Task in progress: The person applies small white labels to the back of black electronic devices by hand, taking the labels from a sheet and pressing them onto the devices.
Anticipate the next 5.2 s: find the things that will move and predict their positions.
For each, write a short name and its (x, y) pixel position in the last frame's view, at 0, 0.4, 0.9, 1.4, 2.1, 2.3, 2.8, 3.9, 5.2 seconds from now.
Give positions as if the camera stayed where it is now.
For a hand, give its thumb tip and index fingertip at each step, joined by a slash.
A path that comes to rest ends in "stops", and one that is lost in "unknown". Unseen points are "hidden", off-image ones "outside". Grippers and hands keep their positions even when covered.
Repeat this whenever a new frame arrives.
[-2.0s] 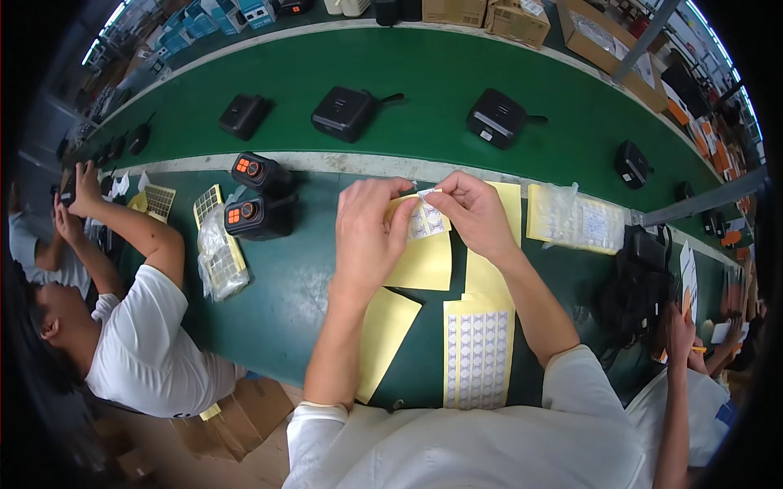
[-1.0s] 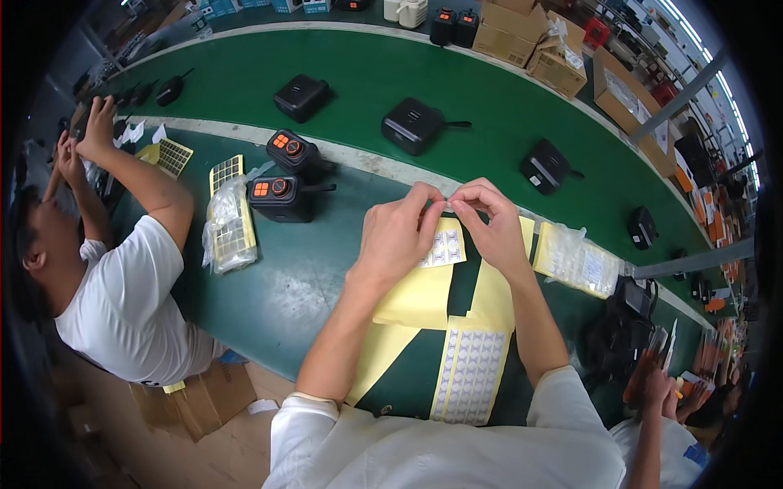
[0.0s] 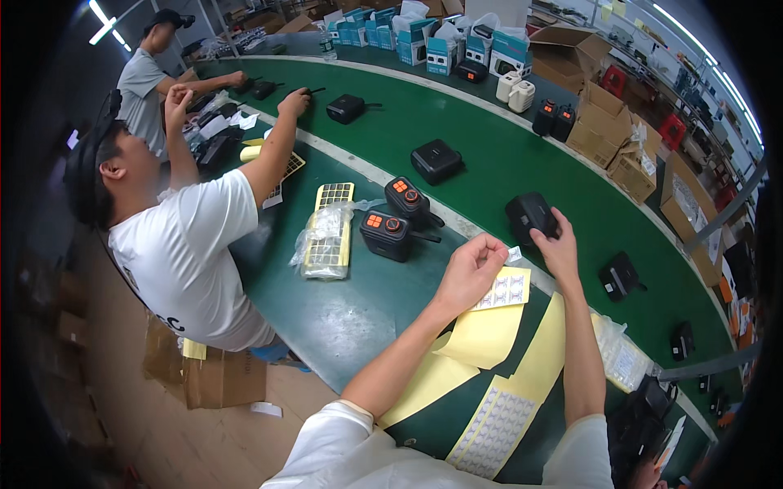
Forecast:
yellow label backing sheet: (492, 318) (487, 326) (494, 327) (493, 325) (486, 314) (501, 313) (516, 314) (523, 319) (502, 318)
black speaker device: (531, 218) (538, 242) (542, 249) (540, 248) (557, 226) (566, 224) (616, 259) stops
small white label: (514, 254) (528, 259) (528, 264) (526, 262) (538, 231) (551, 232) (604, 268) stops
left hand: (504, 254)/(503, 254) (515, 260)/(513, 262) (514, 260)/(509, 262) (513, 258)/(505, 261) (497, 247)/(489, 243) (502, 251)/(499, 245) (516, 273)/(514, 269) (520, 282)/(511, 288) (501, 250)/(502, 237)
right hand: (531, 234)/(553, 210) (540, 268)/(550, 242) (535, 277)/(551, 250) (531, 278)/(550, 251) (550, 240)/(576, 218) (558, 237)/(581, 217) (539, 278)/(535, 285) (534, 287)/(533, 288) (515, 282)/(513, 281)

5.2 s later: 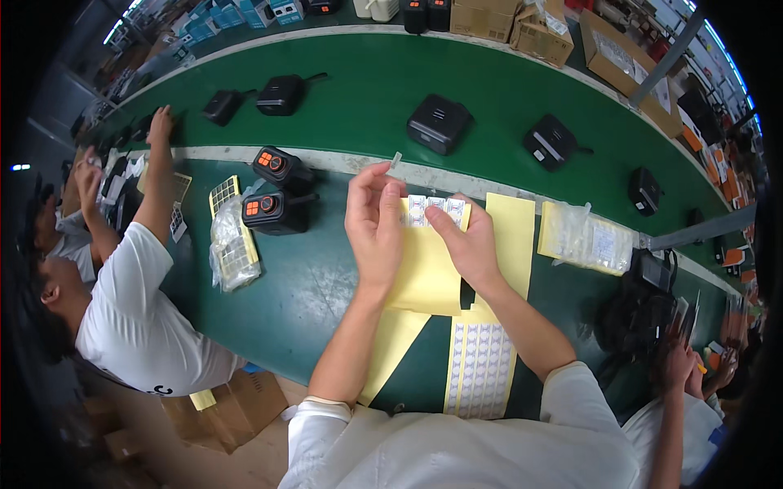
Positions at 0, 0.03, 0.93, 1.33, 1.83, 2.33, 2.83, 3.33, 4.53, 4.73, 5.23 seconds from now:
yellow label backing sheet: (428, 259) (427, 259) (424, 278) (431, 282) (432, 282) (437, 279) (421, 267) (418, 268) (411, 280) (411, 277) (425, 276)
black speaker device: (438, 123) (438, 123) (454, 129) (435, 162) (438, 168) (436, 168) (440, 152) (469, 125) (569, 164) stops
small white label: (395, 160) (393, 161) (423, 187) (428, 190) (430, 191) (427, 191) (428, 170) (456, 139) (558, 178) stops
left hand: (390, 185)/(387, 168) (390, 184)/(385, 168) (414, 187)/(415, 185) (418, 192)/(417, 192) (415, 190)/(413, 193) (414, 190)/(410, 194) (399, 181)/(384, 180) (388, 181)/(386, 177) (420, 204)/(416, 201) (421, 201)/(417, 199) (417, 190)/(414, 191)
right hand: (430, 210)/(429, 209) (427, 212)/(428, 210) (456, 149)/(476, 110) (448, 191)/(464, 148) (445, 199)/(464, 157) (443, 203)/(465, 158) (451, 173)/(475, 130) (467, 143)/(479, 123) (436, 204)/(436, 200) (437, 199)/(438, 195) (421, 123)/(435, 74)

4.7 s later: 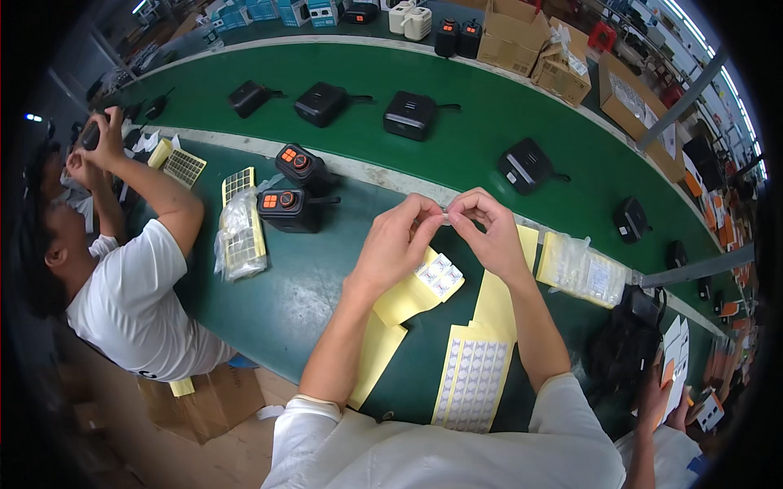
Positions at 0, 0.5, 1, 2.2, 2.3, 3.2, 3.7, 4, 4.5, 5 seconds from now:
yellow label backing sheet: (418, 289) (431, 288) (439, 291) (440, 290) (442, 290) (422, 302) (362, 361) (383, 357) (424, 275) (420, 296)
black speaker device: (410, 115) (410, 115) (422, 122) (456, 191) (461, 183) (482, 148) (499, 159) stops
small white label: (445, 219) (451, 216) (456, 213) (436, 207) (437, 208) (467, 152) (478, 163) (485, 172) stops
left hand: (436, 217)/(432, 214) (434, 206)/(431, 207) (449, 208)/(446, 209) (423, 203)/(417, 210) (423, 203)/(417, 211) (419, 208)/(415, 202) (428, 431)/(432, 426) (411, 393)/(412, 371) (383, 196)/(396, 178) (420, 232)/(416, 225)
right hand: (451, 217)/(452, 214) (439, 143)/(458, 98) (445, 137)/(448, 99) (449, 226)/(471, 185) unknown

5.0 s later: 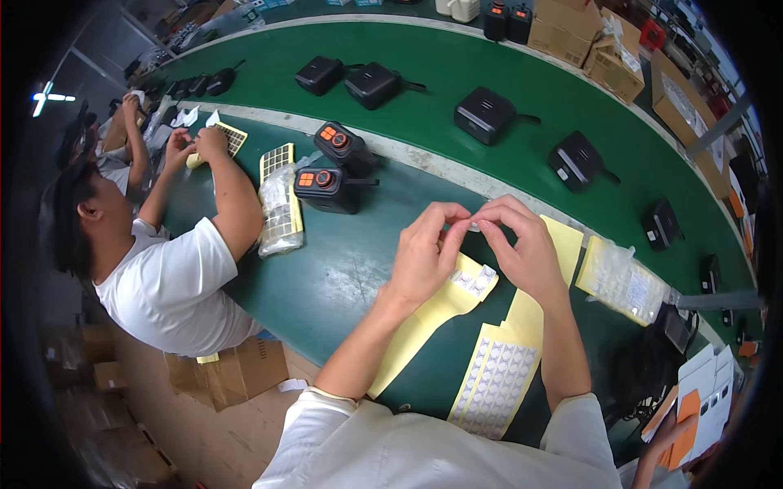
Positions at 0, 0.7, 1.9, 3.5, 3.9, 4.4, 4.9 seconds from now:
yellow label backing sheet: (458, 291) (447, 290) (445, 312) (447, 288) (442, 286) (437, 287) (444, 290)
black speaker device: (485, 114) (499, 122) (464, 199) (574, 173) stops
small white label: (473, 225) (447, 214) (453, 224) (561, 189) stops
left hand: (466, 223)/(462, 215) (448, 208)/(450, 210) (438, 223)/(434, 226) (425, 207)/(423, 212) stops
right hand: (485, 224)/(480, 219) (505, 143)/(525, 102) (467, 225)/(485, 187) (488, 204)/(492, 170) (455, 249)/(458, 234) (453, 258)/(455, 234) (456, 254)/(458, 244)

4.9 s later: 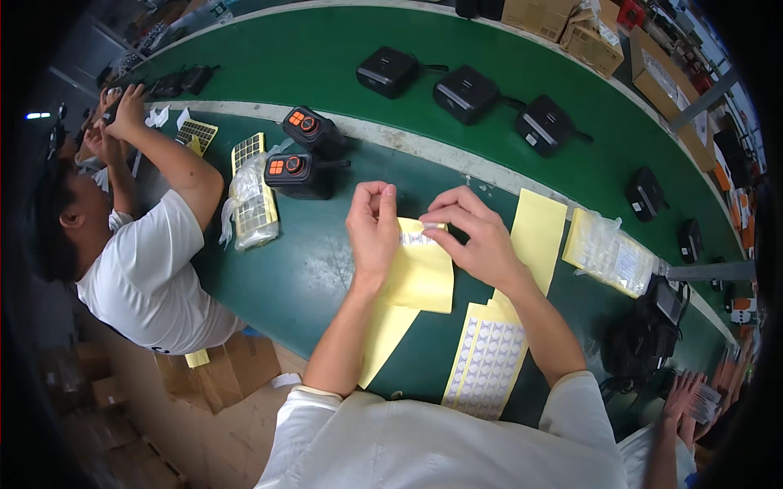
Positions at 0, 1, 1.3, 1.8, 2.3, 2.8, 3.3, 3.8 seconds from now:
yellow label backing sheet: (421, 269) (426, 294) (426, 289) (423, 284) (433, 307) (433, 308) (443, 302) (434, 278)
black speaker device: (465, 94) (465, 94) (465, 94) (503, 109) (449, 176) (491, 180) (488, 179) (553, 139)
small white label: (429, 226) (428, 197) (423, 197) (415, 189) (434, 195) (448, 200) (446, 200) (535, 153)
left hand: (390, 188)/(389, 191) (425, 203)/(418, 200) (424, 199)/(419, 200) (419, 192)/(418, 194) (430, 196)/(428, 200) (427, 201)/(422, 205) (428, 196)/(418, 205) (402, 187)/(401, 193)
right hand: (429, 231)/(431, 220) (445, 209)/(433, 191) (463, 182)/(470, 142) (509, 120)/(523, 83) (462, 188)/(474, 137) (453, 198)/(472, 149) (454, 202)/(477, 149) (542, 151)/(565, 119)

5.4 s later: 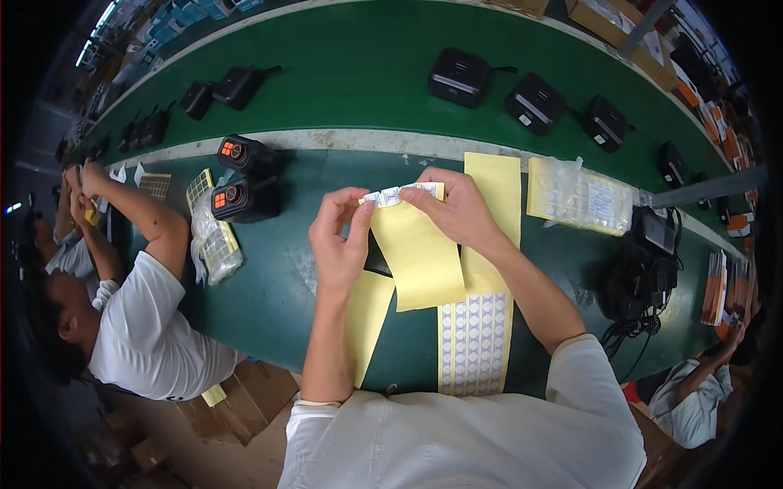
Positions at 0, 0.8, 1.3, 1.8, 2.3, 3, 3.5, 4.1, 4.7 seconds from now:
yellow label backing sheet: (417, 247) (380, 274) (379, 289) (393, 292) (399, 285) (384, 263) (411, 247) (375, 275) (375, 272)
black speaker device: (459, 76) (484, 77) (443, 104) (380, 175) (390, 169) (455, 83) stops
black speaker device: (237, 87) (237, 87) (237, 87) (237, 87) (237, 87) (237, 87) (237, 87) (237, 87) (321, 76)
small white label: (369, 198) (344, 188) (344, 207) (364, 210) (375, 201) (445, 105) stops
small white label: hidden hidden hidden hidden hidden hidden (381, 198) (333, 182) (335, 182)
left hand: (368, 202)/(366, 197) (353, 183)/(360, 181) (367, 192)/(372, 192) (382, 199)/(379, 201) (383, 195)/(362, 192) (329, 195)/(318, 190) (374, 204)/(367, 192) (326, 189)/(329, 189) (328, 188)/(331, 187)
right hand: (402, 191)/(410, 200) (488, 97)/(498, 53) (446, 120)/(461, 73) (396, 183)/(412, 132) (395, 185)/(418, 128) (381, 207)/(381, 180) (396, 193)/(404, 201) (357, 158)/(361, 145) (339, 94)/(356, 51)

